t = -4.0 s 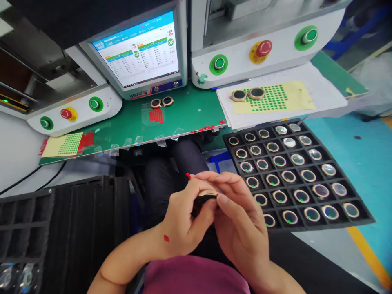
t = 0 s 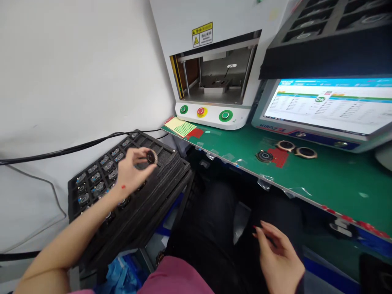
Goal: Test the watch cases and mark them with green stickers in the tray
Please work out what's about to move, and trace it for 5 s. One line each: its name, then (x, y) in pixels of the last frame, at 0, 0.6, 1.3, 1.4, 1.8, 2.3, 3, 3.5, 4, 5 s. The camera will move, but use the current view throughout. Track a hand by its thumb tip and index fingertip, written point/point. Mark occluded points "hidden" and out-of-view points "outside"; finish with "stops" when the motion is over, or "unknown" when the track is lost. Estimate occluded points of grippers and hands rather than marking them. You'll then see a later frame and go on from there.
rose-gold watch case: (151, 158) (281, 246) (322, 271) (322, 269) (330, 276) (333, 280) (319, 276) (306, 249) (305, 257) (321, 267)
left hand: (152, 164)/(143, 156) (277, 263)/(277, 230) outside/(341, 250) outside/(354, 254) outside/(390, 281) outside/(389, 282) outside/(364, 274) (307, 240)/(320, 262) (320, 269)/(322, 283) (332, 265)/(335, 283)
right hand: (257, 228)/(260, 228) (288, 257)/(287, 250) outside outside outside outside/(381, 283) (350, 292)/(321, 246) (338, 270)/(337, 259) (324, 261)/(323, 252) (348, 282)/(348, 262)

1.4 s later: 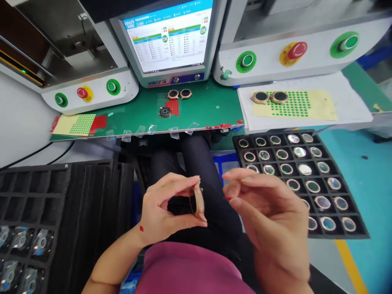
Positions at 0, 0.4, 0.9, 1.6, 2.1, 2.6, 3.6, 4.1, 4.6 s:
rose-gold watch case: (198, 203) (201, 205) (203, 206) (197, 212) (191, 190) (193, 196) (199, 198) (196, 207) (200, 169)
left hand: (210, 228)/(202, 179) (215, 231)/(215, 186) (213, 229)/(216, 186) (207, 247)/(209, 189) (188, 185)/(200, 192) (202, 197)/(208, 203) (202, 192)/(208, 201) (195, 186)/(202, 213) (180, 134)/(201, 155)
right hand: (228, 196)/(242, 184) (216, 213)/(224, 187) (212, 211)/(218, 184) (205, 215)/(198, 178) (208, 189)/(206, 180) (201, 190)/(198, 184) (211, 197)/(207, 181) (188, 218)/(216, 188) (192, 184)/(223, 149)

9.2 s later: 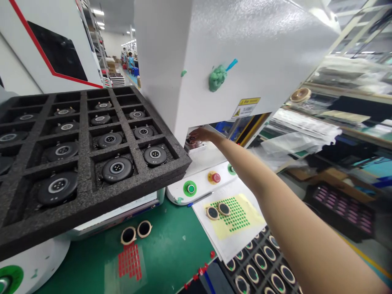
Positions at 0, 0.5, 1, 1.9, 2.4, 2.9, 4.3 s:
yellow sheet of green dot stickers: (235, 215) (235, 215) (235, 215) (235, 215) (235, 215) hidden outside
right hand: (188, 137)/(187, 136) (189, 139)/(188, 136) (159, 218)/(164, 213) (126, 253)/(138, 244) (272, 279)/(280, 290) unknown

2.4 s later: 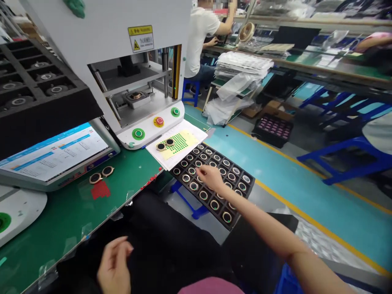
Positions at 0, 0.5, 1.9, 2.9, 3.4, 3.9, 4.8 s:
yellow sheet of green dot stickers: (176, 144) hidden (176, 208) (160, 231) (160, 234) (177, 217) (193, 194)
left hand: (129, 241)/(128, 238) (193, 208)/(197, 207) (171, 240)/(176, 233) (169, 262)/(169, 241) (170, 260)/(170, 241) (183, 234)/(181, 232) (194, 192)/(189, 196)

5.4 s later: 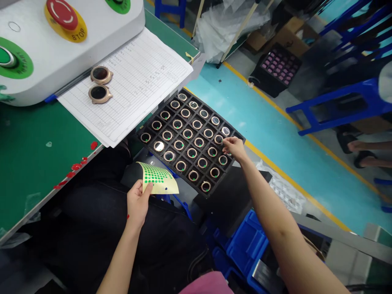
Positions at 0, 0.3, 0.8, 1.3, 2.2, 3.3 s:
yellow sheet of green dot stickers: (157, 178) (158, 178) (156, 180) (155, 187) (141, 197) outside
left hand: (156, 182)/(152, 183) (157, 182)/(152, 183) (155, 184)/(150, 182) (156, 194)/(149, 191) (151, 206)/(150, 193) unknown
right hand: (219, 139)/(218, 140) (214, 139)/(214, 139) (216, 131)/(218, 128) (206, 141)/(208, 133) (150, 203)/(150, 204) outside

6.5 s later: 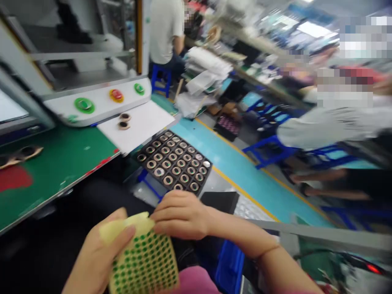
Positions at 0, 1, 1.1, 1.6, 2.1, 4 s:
yellow sheet of green dot stickers: (142, 257) (131, 229) (124, 231) (124, 243) (122, 243) (115, 246)
left hand: (135, 227)/(125, 235) (117, 247)/(110, 241) (124, 241)/(111, 257) (127, 245)/(113, 272) (123, 243)/(110, 271) (123, 245)/(110, 271)
right hand: (160, 237)/(152, 234) (148, 218)/(144, 215) (149, 218)/(143, 212) (146, 232)/(137, 240) (147, 234)/(136, 242) unknown

